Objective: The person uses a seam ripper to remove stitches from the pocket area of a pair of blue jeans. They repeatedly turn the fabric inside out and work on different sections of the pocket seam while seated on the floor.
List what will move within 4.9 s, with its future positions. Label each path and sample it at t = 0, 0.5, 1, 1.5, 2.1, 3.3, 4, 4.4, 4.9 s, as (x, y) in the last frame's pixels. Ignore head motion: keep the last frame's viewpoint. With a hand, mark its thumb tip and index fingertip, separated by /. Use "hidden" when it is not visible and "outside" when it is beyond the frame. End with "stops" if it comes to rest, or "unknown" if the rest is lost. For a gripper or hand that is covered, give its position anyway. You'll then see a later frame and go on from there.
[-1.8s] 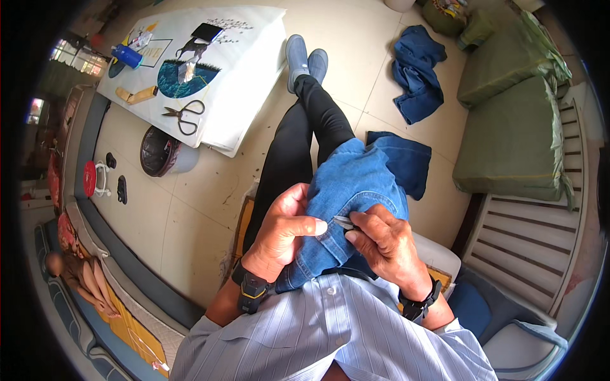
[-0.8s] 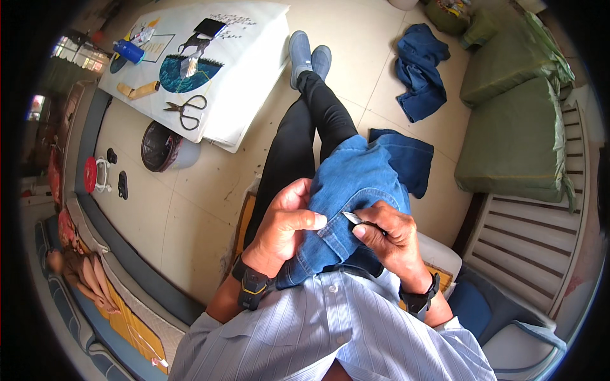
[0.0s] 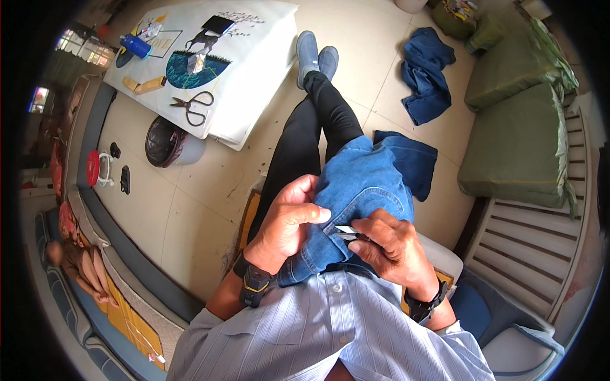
blue denim jeans: (356, 195) (354, 195) (328, 179) (338, 171) (340, 170) (342, 169) (331, 179) (329, 178) (328, 163)
small metal thread snips: (351, 233) (352, 229) (393, 182) (391, 195) (379, 208) (380, 208) (396, 190) (365, 183) (329, 157)
left hand: (325, 211)/(333, 186) (321, 210)/(330, 183) (283, 134)/(284, 118) (348, 203)/(347, 190) (361, 199)/(361, 200) (362, 201)/(361, 204) (253, 185)/(249, 173) (311, 200)/(306, 178) (338, 211)/(339, 188)
right hand: (353, 246)/(355, 230) (353, 240)/(356, 223) (389, 191)/(393, 186) (390, 201)/(391, 196) (379, 219)/(385, 208) (378, 215)/(382, 209) (382, 196)/(385, 195) (352, 190)/(352, 194) (318, 174)/(326, 149)

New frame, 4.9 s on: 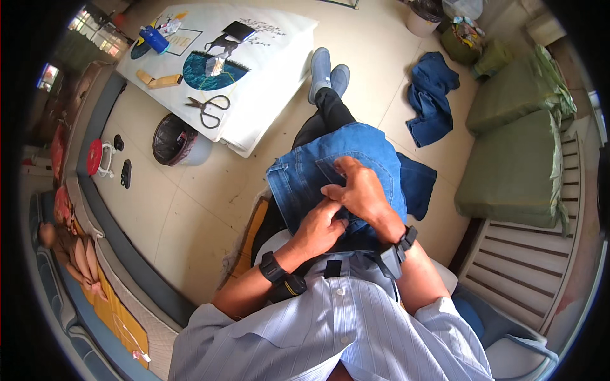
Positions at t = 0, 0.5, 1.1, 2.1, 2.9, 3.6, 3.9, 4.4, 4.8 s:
blue denim jeans: (338, 176) (339, 191) (355, 199) (352, 218) (347, 210) (347, 194) (345, 190) stops
small metal thread snips: (340, 170) (363, 170) (392, 177) (354, 198) (375, 187) (342, 210) (333, 208) stops
left hand: (345, 222)/(347, 200) (329, 188)/(318, 161) (337, 204)/(338, 196) (326, 237)/(330, 225) (325, 219)/(330, 210) (312, 210)/(317, 204) (312, 211)/(317, 201) (314, 212)/(319, 202) (316, 216)/(322, 207)
right hand: (328, 186)/(337, 163) (349, 188)/(345, 174) (382, 206)/(374, 184) (342, 216)/(342, 207) (356, 198)/(355, 197) (340, 220)/(339, 211) (329, 217)/(331, 208) (329, 215)/(330, 207) (336, 214)/(334, 209)

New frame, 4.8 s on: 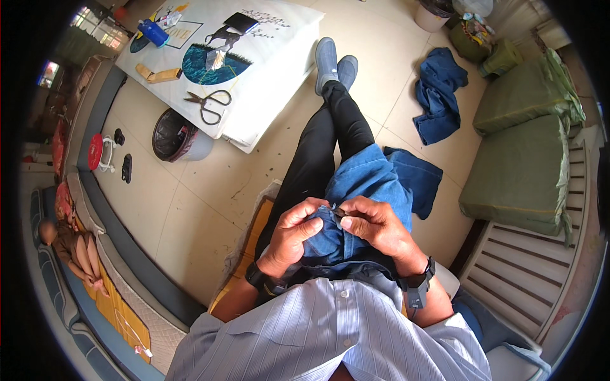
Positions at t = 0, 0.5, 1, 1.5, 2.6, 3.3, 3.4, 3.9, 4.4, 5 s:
blue denim jeans: (351, 194) (351, 195) (351, 195) (343, 213) (347, 216) (359, 211) (361, 211) (371, 212) (368, 211) (372, 202)
small metal thread snips: (341, 212) (341, 216) (338, 214) (359, 193) (344, 203) (369, 230) (376, 233) (383, 227) (427, 205) (407, 202)
left hand: (321, 222)/(327, 213) (320, 225)/(328, 217) (319, 226)/(327, 218) (314, 222)/(321, 209) (313, 195)/(315, 195) (347, 188)/(346, 191) (352, 186)/(352, 189) (357, 187)/(362, 188) (335, 202)/(332, 189) (363, 243)/(371, 205)
right hand: (342, 221)/(339, 216) (341, 226)/(338, 220) (343, 219)/(340, 217) (346, 200)/(347, 196) (347, 210)/(349, 219) (350, 240)/(372, 224) (357, 238)/(374, 224) (383, 236)/(388, 215) (406, 213)/(412, 207) (392, 225)/(390, 211)

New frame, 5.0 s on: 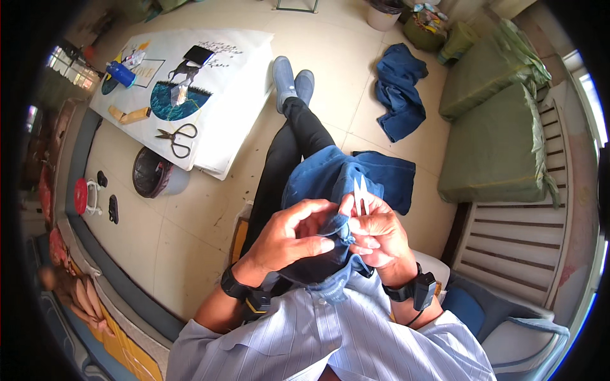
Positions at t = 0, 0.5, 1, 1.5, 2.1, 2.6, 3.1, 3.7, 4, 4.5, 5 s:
small metal thread snips: (361, 198) (341, 199) (358, 205) (359, 211) (378, 207) (376, 203) (371, 205) (363, 221) (358, 219) stops
left hand: (328, 244)/(330, 208) (313, 210)/(313, 218) (314, 202)/(309, 213) (314, 214)/(311, 202) (333, 229)/(330, 218) (339, 228)/(333, 221) (339, 221)/(330, 217) stops
right hand: (350, 223)/(346, 210) (332, 217)/(332, 210) (340, 219)/(340, 210) (337, 231)/(341, 214) (356, 222)/(358, 203) (356, 218)/(357, 206) (361, 217)/(362, 207) (364, 233)/(367, 221) (361, 232)/(365, 219) (361, 230)/(362, 218) (359, 229)/(360, 219)

